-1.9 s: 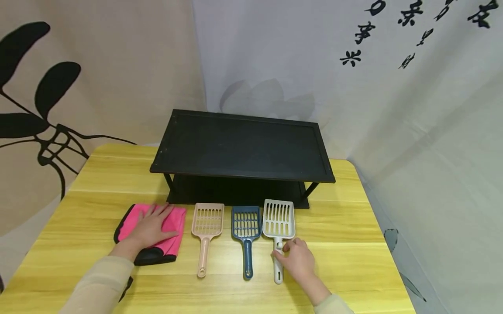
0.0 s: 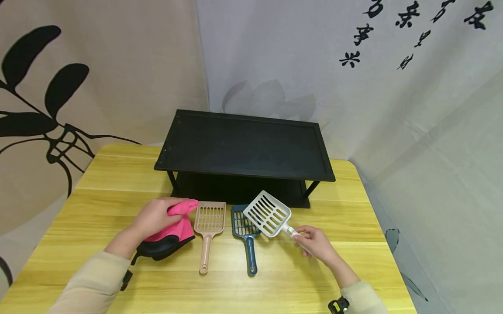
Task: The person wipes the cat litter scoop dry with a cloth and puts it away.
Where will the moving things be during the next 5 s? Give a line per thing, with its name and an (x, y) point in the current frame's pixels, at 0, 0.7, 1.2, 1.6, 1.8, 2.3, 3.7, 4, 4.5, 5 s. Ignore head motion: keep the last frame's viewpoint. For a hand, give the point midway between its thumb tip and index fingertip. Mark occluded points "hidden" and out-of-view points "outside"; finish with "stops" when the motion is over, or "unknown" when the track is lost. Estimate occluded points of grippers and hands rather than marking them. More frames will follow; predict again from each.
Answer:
pink and black cloth: (170, 229) (192, 224) (213, 218) (228, 222) (228, 221) (226, 221) (221, 214) (209, 209) (233, 224) (226, 222)
white litter scoop: (275, 221) (262, 222) (256, 221) (253, 222) (254, 222) (252, 220) (256, 217) (259, 220) (254, 228) (249, 229)
beige-pink litter scoop: (209, 229) (209, 229) (209, 229) (209, 229) (209, 229) (209, 229) (209, 229) (208, 237) (203, 243) (203, 243)
left hand: (181, 209) (203, 206) (225, 204) (243, 212) (242, 217) (237, 223) (220, 199) (207, 193) (236, 211) (228, 211)
right hand: (288, 235) (277, 234) (270, 232) (262, 230) (262, 229) (263, 228) (271, 227) (275, 230) (262, 232) (259, 234)

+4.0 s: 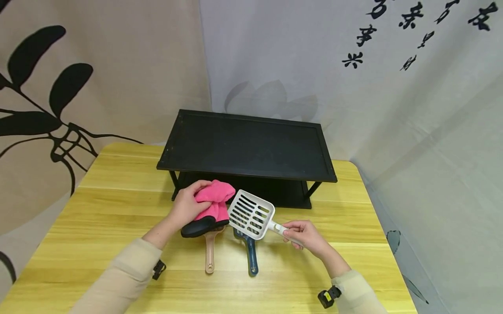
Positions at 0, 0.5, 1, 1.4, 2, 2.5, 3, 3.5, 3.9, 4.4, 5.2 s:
pink and black cloth: (211, 208) (234, 224) (227, 222) (218, 213) (213, 201) (231, 213) (215, 205) (221, 208) (232, 215) (221, 218) (217, 216)
white litter scoop: (260, 220) (255, 228) (250, 229) (249, 229) (251, 225) (252, 226) (251, 225) (253, 229) (251, 235) (263, 226) (271, 218)
left hand: (209, 193) (237, 211) (229, 211) (217, 199) (212, 187) (235, 199) (219, 191) (223, 196) (233, 213) (225, 206) (217, 203)
right hand: (276, 230) (263, 232) (260, 234) (266, 236) (270, 233) (268, 231) (273, 232) (276, 234) (274, 234) (286, 229) (293, 223)

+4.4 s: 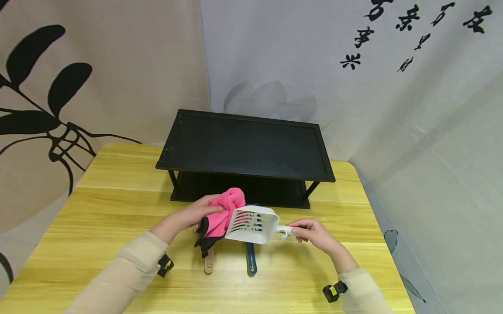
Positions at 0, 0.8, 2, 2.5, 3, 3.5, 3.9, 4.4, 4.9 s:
pink and black cloth: (220, 217) (216, 215) (186, 202) (188, 203) stops
white litter scoop: (262, 226) (269, 217) (299, 164) (301, 159) (302, 158) (304, 150) (304, 151) (306, 148) (306, 145)
left hand: (224, 206) (217, 202) (179, 188) (181, 189) stops
right hand: (285, 229) (292, 222) (317, 185) (310, 179) (309, 194) (306, 184) (306, 190) (304, 184) (304, 182)

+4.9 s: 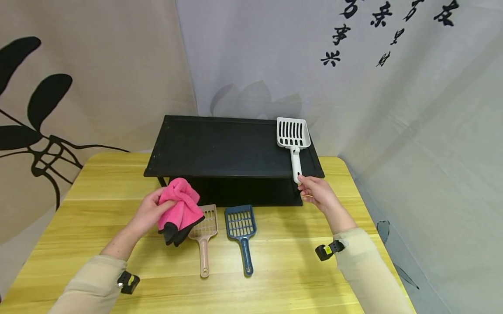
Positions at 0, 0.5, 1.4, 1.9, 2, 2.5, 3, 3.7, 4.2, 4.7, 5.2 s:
pink and black cloth: (181, 209) (178, 209) (178, 210) (178, 210) (178, 210) (179, 210) (184, 207) (193, 212) (215, 226) (213, 226) (203, 218)
blue litter scoop: (242, 232) (242, 232) (241, 232) (245, 227) (247, 227) (251, 225) (252, 225) (245, 221) (241, 224) stops
left hand: (173, 196) (170, 196) (172, 197) (171, 196) (171, 196) (172, 195) (176, 195) (191, 197) (225, 217) (226, 220) (214, 212)
right hand: (294, 180) (284, 193) (242, 244) (245, 238) (248, 235) (257, 230) (259, 229) (254, 224) (246, 227) (245, 224) (248, 222)

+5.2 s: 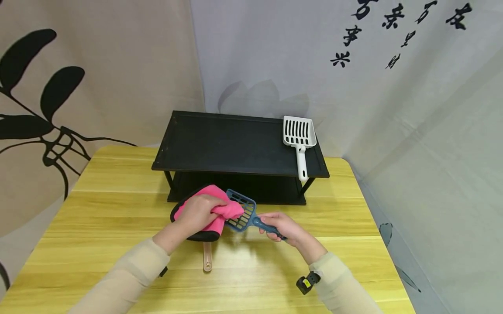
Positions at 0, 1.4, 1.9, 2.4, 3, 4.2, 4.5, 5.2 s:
pink and black cloth: (208, 214) (211, 218) (198, 212) (197, 215) (219, 226) (209, 212) (216, 216) (211, 212)
blue litter scoop: (247, 216) (242, 229) (248, 222) (245, 218) (252, 221) (249, 221) stops
left hand: (219, 208) (218, 210) (204, 197) (202, 201) (228, 218) (212, 197) (224, 202) (218, 198)
right hand: (253, 219) (247, 228) (256, 234) (257, 227) (254, 228) (259, 224) (257, 222) (261, 221)

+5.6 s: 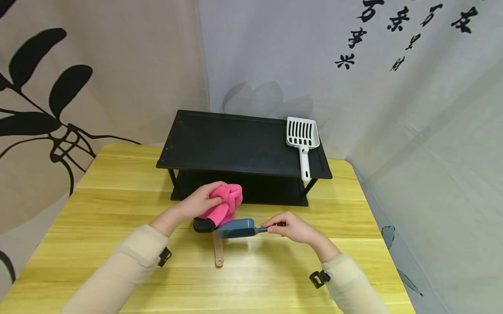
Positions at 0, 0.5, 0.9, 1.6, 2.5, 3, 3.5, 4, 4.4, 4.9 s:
pink and black cloth: (220, 207) (231, 214) (226, 213) (201, 212) (196, 207) (193, 208) (195, 207) (195, 209) (195, 209) (189, 207)
blue litter scoop: (245, 229) (242, 229) (246, 226) (262, 190) (270, 160) (269, 158) (267, 153) (266, 150) (267, 145) (268, 145)
beige-pink litter scoop: (218, 242) (239, 245) (227, 227) stops
left hand: (224, 194) (236, 205) (231, 203) (203, 198) (196, 190) (194, 194) (192, 193) (191, 194) (190, 194) (184, 192)
right hand: (260, 229) (259, 226) (263, 224) (277, 198) (276, 175) (283, 180) (276, 176) (270, 179) (267, 173) (270, 180)

